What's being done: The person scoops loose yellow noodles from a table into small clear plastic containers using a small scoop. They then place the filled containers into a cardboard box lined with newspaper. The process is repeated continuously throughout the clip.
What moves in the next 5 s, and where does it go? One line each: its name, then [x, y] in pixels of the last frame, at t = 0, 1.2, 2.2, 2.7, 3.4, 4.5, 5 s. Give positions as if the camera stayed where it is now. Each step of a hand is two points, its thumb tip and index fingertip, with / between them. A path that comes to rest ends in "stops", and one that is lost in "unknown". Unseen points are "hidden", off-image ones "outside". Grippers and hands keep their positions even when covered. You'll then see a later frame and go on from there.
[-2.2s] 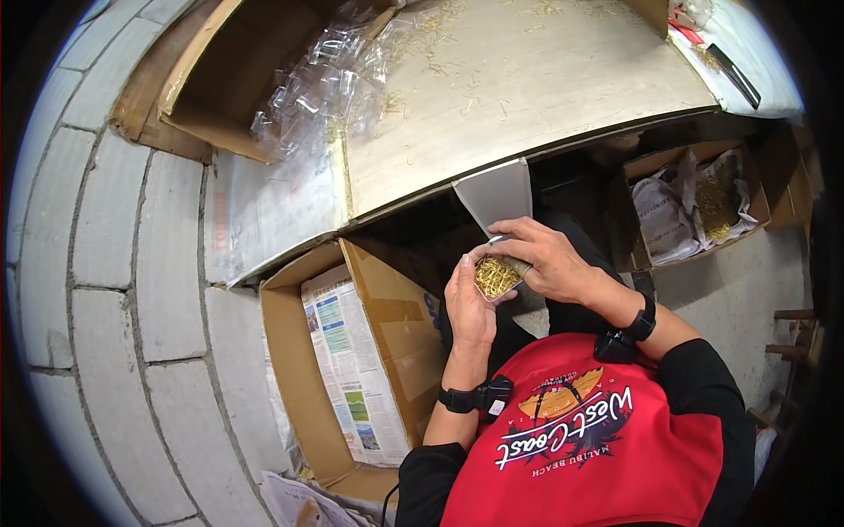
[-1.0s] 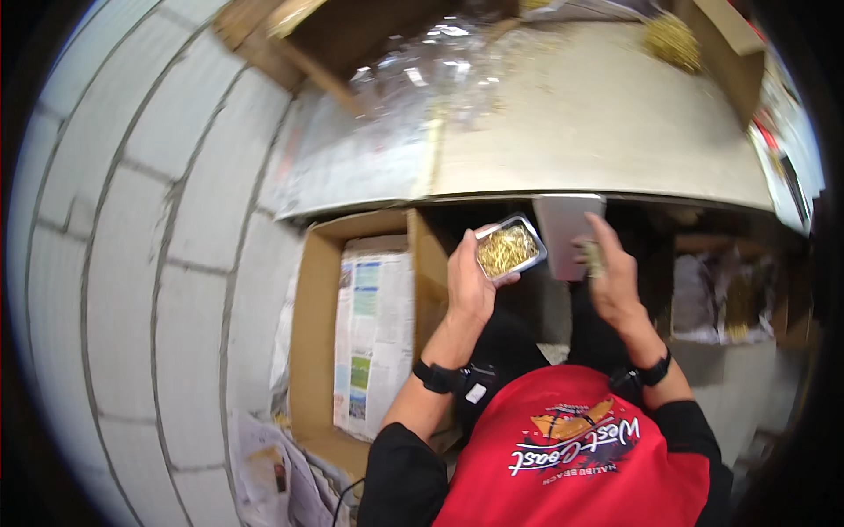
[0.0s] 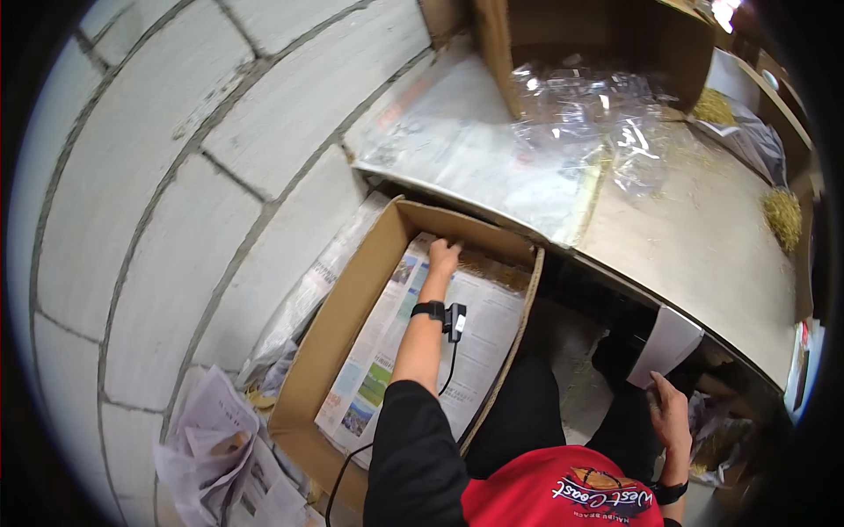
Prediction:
small clear plastic container: [459, 257] hidden hidden hidden hidden [507, 276] [507, 276]
small clear plastic container: hidden [639, 243] [665, 239] [632, 240] [575, 378] [606, 399] [608, 392]
left hand: [460, 241]/[454, 244] [653, 247]/[654, 246] [668, 247]/[668, 205] [638, 238]/[624, 212] [573, 360]/[578, 362] [603, 366]/[612, 383] [606, 366]/[615, 369]
right hand: [655, 401]/[655, 373] [691, 225]/[687, 215] [686, 256]/[675, 237] [700, 182]/[699, 170] [669, 247]/[668, 226] [621, 407]/[615, 397] [626, 407]/[627, 381]

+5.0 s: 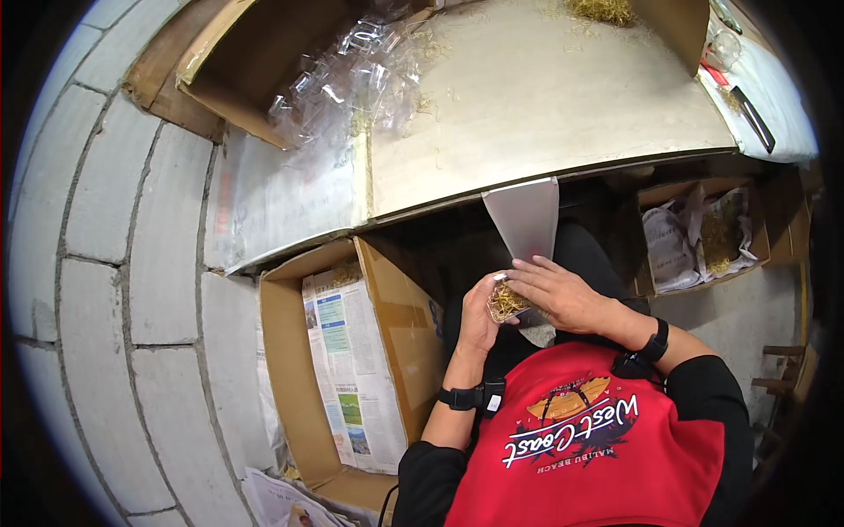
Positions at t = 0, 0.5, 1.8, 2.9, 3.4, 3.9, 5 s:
small clear plastic container: [509, 299] [518, 293] [487, 293] [506, 298] [517, 294] [518, 299] [534, 295]
left hand: [491, 278]/[508, 272] [505, 275]/[513, 269] [458, 279]/[479, 280] [482, 286]/[500, 284] [495, 280]/[511, 280] [494, 284]/[512, 284] [515, 272]/[533, 275]
right hand: [540, 300]/[512, 281] [535, 263]/[530, 249] [561, 78]/[563, 64] [548, 78]/[547, 64] [508, 92]/[513, 72] [434, 139]/[426, 117] [585, 267]/[573, 256]

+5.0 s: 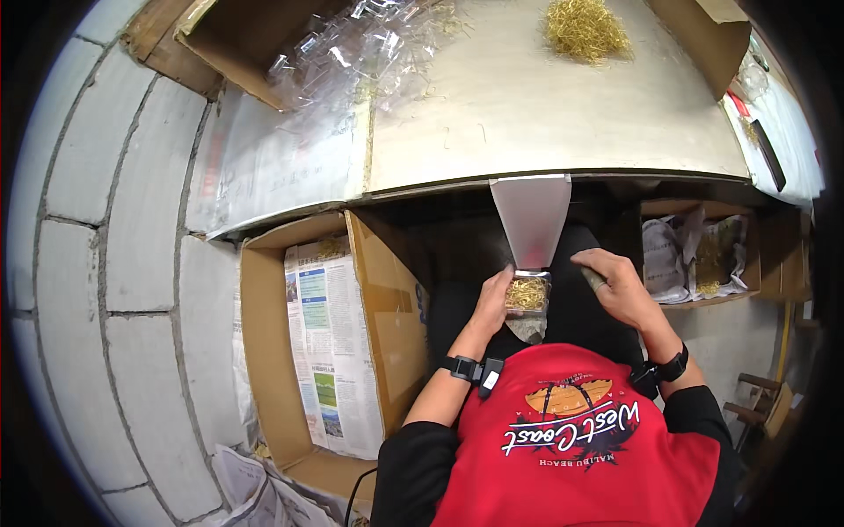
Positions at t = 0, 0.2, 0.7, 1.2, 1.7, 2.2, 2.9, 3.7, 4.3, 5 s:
small clear plastic container: [526, 292] [514, 299] [514, 288] [466, 297] [478, 302] [515, 285] [523, 296] [520, 283] [530, 283] [531, 282]
left hand: [509, 266]/[527, 272] [497, 283]/[513, 281] [513, 303]/[508, 269] [435, 282]/[465, 282] [452, 281]/[479, 289] [493, 257]/[514, 267] [507, 266]/[525, 276] [504, 261]/[509, 261] [506, 260]/[518, 258] [508, 263]/[519, 260]
right hand: [585, 273]/[575, 260] [557, 280]/[549, 265] [536, 279]/[536, 276] [600, 63]/[593, 47] [618, 104]/[619, 85] [564, 137]/[558, 111] [574, 270]/[568, 256] [536, 267]/[532, 259] [553, 267]/[554, 253] [548, 256]/[546, 260]

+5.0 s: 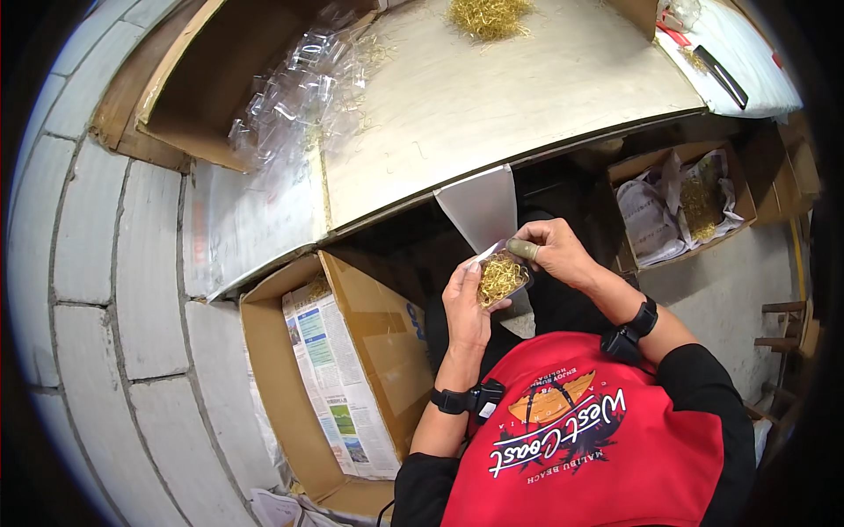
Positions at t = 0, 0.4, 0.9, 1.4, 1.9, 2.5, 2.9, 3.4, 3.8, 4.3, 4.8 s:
small clear plastic container: [502, 275] [502, 278] [493, 276] [499, 279] [495, 285] [492, 291] [487, 289] [501, 274] [498, 275] [504, 279] [478, 272]
left hand: [474, 263]/[486, 258] [479, 266]/[491, 259] [467, 267]/[478, 258] [473, 267]/[486, 260] [481, 265]/[485, 257] [465, 256]/[485, 244] [462, 256]/[486, 239] [456, 261]/[490, 252] [485, 269]/[488, 253] [473, 265]/[494, 257] [439, 252]/[470, 247]
right hand: [512, 247]/[512, 251] [519, 255]/[517, 248] [516, 261]/[516, 270] [519, 267]/[502, 234] [518, 286]/[494, 261] [489, 291]/[475, 242] [490, 287]/[474, 245] [537, 219]/[518, 199] [536, 281]/[525, 226] [520, 272]/[514, 237] [514, 249]/[500, 233]

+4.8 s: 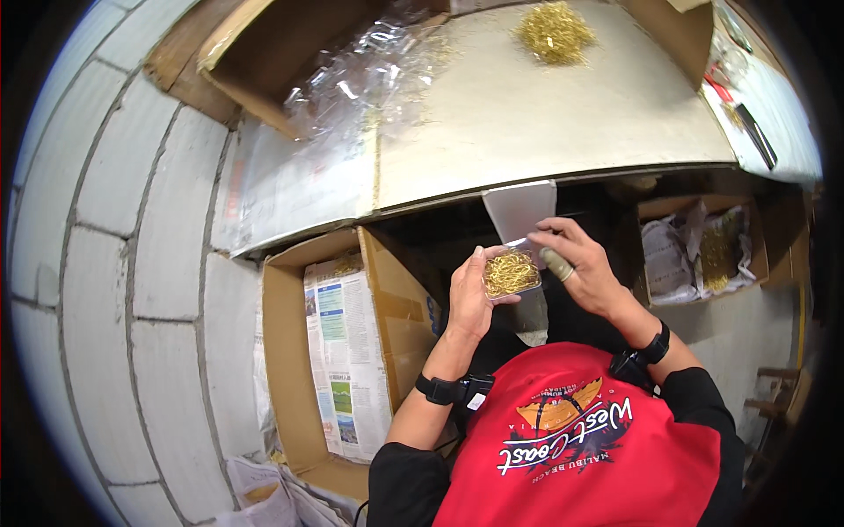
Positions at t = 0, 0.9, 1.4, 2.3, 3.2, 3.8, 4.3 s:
small clear plastic container: [510, 271] [320, 282] hidden hidden hidden hidden hidden
small clear plastic container: hidden hidden hidden hidden [358, 95] [362, 154] [361, 218]
tangled clump of yellow noodle-like strands: [554, 33] [554, 33] [554, 33] [564, 47] [577, 7] [622, 33] [629, 39]
left hand: [477, 247]/[506, 248] [297, 283]/[304, 283] [309, 280]/[314, 283] [346, 202]/[354, 199] [368, 103]/[362, 99] [376, 153]/[368, 147] [355, 202]/[346, 198]
right hand: [547, 256]/[537, 239] [589, 225]/[577, 193] [585, 202]/[575, 176] [590, 13]/[595, 18] outside [611, 8]/outside [635, 0]/outside

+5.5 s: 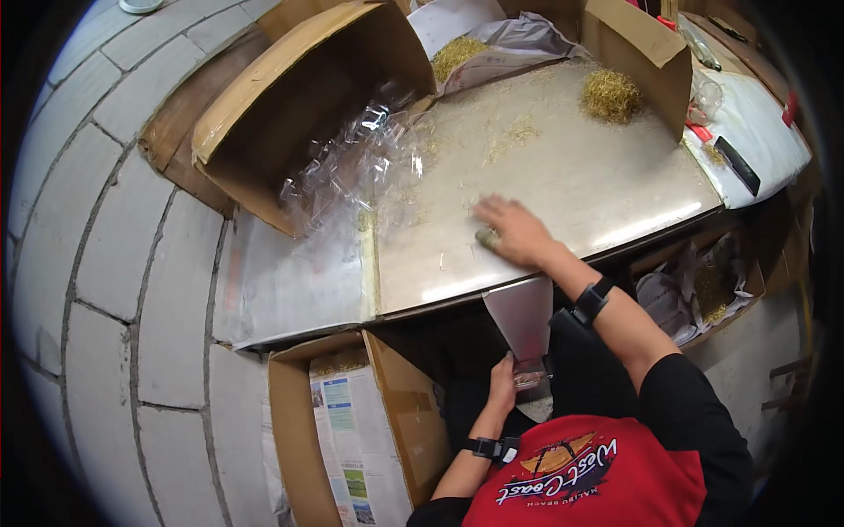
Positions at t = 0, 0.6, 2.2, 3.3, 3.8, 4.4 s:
small clear plastic container: [530, 379] [537, 371] [523, 381] [563, 362] [544, 357] [545, 363]
left hand: [509, 351]/[527, 352] [514, 357]/[529, 355] [509, 365]/[520, 364] [548, 341]/[556, 339] [546, 356]/[541, 338] [532, 347]/[541, 338]
right hand: [482, 234]/[479, 208] [495, 150]/[500, 131] [539, 355]/[530, 340] [577, 366]/[575, 346] [572, 360]/[564, 343] [556, 373]/[548, 343]

